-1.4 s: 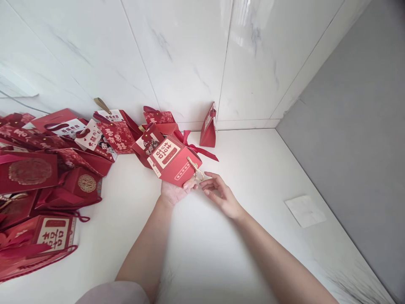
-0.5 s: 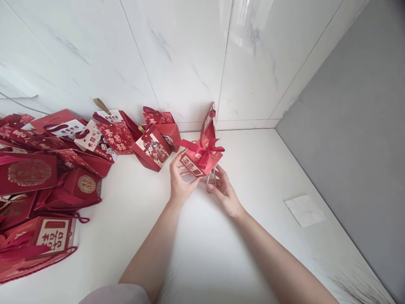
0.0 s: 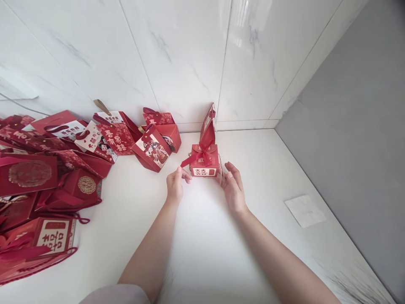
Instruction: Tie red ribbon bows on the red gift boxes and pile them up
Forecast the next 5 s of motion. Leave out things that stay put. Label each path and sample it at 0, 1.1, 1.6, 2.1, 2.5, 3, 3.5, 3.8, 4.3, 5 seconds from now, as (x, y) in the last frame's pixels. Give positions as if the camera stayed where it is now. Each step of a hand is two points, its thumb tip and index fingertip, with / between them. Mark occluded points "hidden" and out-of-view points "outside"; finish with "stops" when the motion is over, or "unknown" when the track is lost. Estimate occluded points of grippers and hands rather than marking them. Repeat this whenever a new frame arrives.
red gift box with ribbon bow and gold cord handle: (204, 160) (211, 162) (210, 164) (206, 174) (204, 176) (203, 178) (192, 181) (190, 185) (194, 188) (195, 188)
left hand: (180, 167)/(190, 178) (192, 173)/(185, 158) (196, 174)/(199, 177) (184, 172)/(185, 166) (164, 167)/(184, 174) (188, 171)/(185, 177) (180, 186)/(178, 192) (171, 193)/(170, 199) (174, 198)/(175, 206) (168, 196)/(172, 200)
right hand: (229, 173)/(228, 163) (223, 175)/(228, 163) (227, 174)/(226, 167) (230, 173)/(228, 168) (230, 178)/(225, 167) (223, 182)/(222, 168) (220, 183)/(215, 174) (203, 202)/(212, 170) (198, 210)/(211, 167) (199, 207)/(211, 167)

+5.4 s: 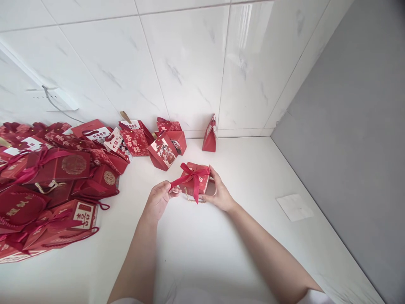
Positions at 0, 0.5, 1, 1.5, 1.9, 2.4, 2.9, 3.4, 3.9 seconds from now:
red gift box with ribbon bow and gold cord handle: (197, 181) (194, 182) (193, 182) (192, 182) (196, 185) (199, 184) (202, 186) (211, 189) (204, 195)
left hand: (172, 185)/(173, 192) (171, 181)/(177, 192) (168, 177)/(171, 178) (174, 180)/(173, 184) (177, 181)/(176, 187) (179, 182)/(178, 187) (181, 183)/(180, 190) (197, 200)/(191, 178) (199, 210)/(193, 185)
right hand: (199, 197)/(211, 165) (210, 185)/(211, 167) (211, 182)/(210, 171) (203, 172)/(203, 175) (204, 178)/(208, 186) (209, 173)/(214, 183) (213, 170)/(208, 175) (222, 161)/(219, 170) (212, 174)/(212, 178)

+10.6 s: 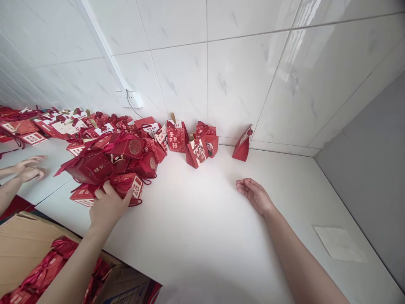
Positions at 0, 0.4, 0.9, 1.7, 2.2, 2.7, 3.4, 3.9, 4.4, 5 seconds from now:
red gift box with ribbon bow and red cord handle: (126, 189) (186, 193) (228, 189) (228, 186) (229, 171) (229, 170) (234, 166) (234, 165) (234, 169) (233, 172)
left hand: (134, 190)/(107, 183) (182, 204)/(175, 172) (208, 159)/(207, 160) (222, 193)/(219, 166) (223, 185)/(221, 166) (223, 168)/(228, 165) (232, 169)/(229, 158) (233, 170)/(232, 159) (228, 170)/(223, 156) (216, 172)/(220, 170)
right hand: (246, 181)/(244, 183) (246, 180)/(244, 183) (246, 178)/(244, 181) (247, 176)/(242, 177) (247, 176)/(248, 163) (240, 178)/(243, 163) (245, 175)/(246, 161) (244, 176)/(247, 161) (249, 174)/(247, 169) (254, 168)/(246, 164)

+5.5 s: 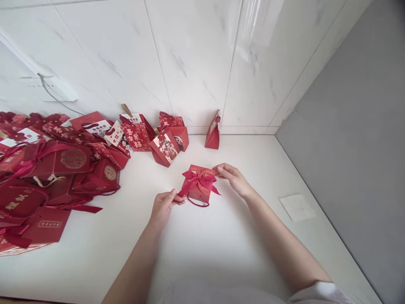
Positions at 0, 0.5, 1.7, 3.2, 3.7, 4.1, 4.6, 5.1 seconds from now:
red gift box with ribbon bow and red cord handle: (199, 184) (198, 185) (203, 190) (209, 193) (213, 193) stops
left hand: (175, 189)/(180, 200) (189, 199)/(188, 199) (186, 196)/(184, 206) (191, 201)/(188, 213) (193, 204)/(190, 217) (194, 203)/(194, 215) (198, 212)/(196, 223) (185, 183)/(185, 178)
right hand: (219, 167)/(214, 171) (212, 175)/(214, 182) (212, 181)/(215, 194) (213, 175)/(216, 189) (215, 173)/(218, 188) (216, 181)/(224, 191) (217, 174)/(216, 180) (235, 186)/(243, 196)

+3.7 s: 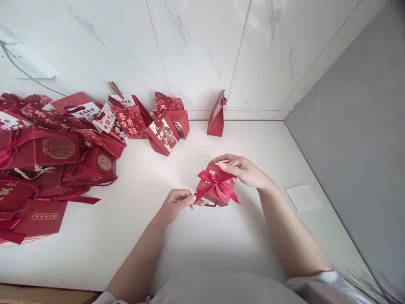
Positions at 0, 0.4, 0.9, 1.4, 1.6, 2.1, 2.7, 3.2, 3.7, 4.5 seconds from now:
red gift box with ribbon bow and red cord handle: (216, 185) (216, 185) (217, 185) (217, 187) (218, 188) (206, 188) (203, 187) (200, 187) stops
left hand: (195, 196)/(192, 209) (196, 196)/(196, 207) (200, 205)/(198, 215) (185, 174)/(185, 168) (215, 184)/(212, 164) (202, 186)/(197, 179) (199, 188)/(191, 182) (187, 179)/(191, 185) (184, 178)/(191, 181) (186, 176)/(194, 184)
right hand: (220, 164)/(222, 180) (221, 173)/(229, 183) (222, 165)/(220, 171) (242, 179)/(250, 188) (233, 194)/(241, 199) (224, 188)/(230, 194) (214, 188)/(216, 191) (211, 187)/(207, 189) (212, 186)/(213, 188) (209, 187)/(212, 189)

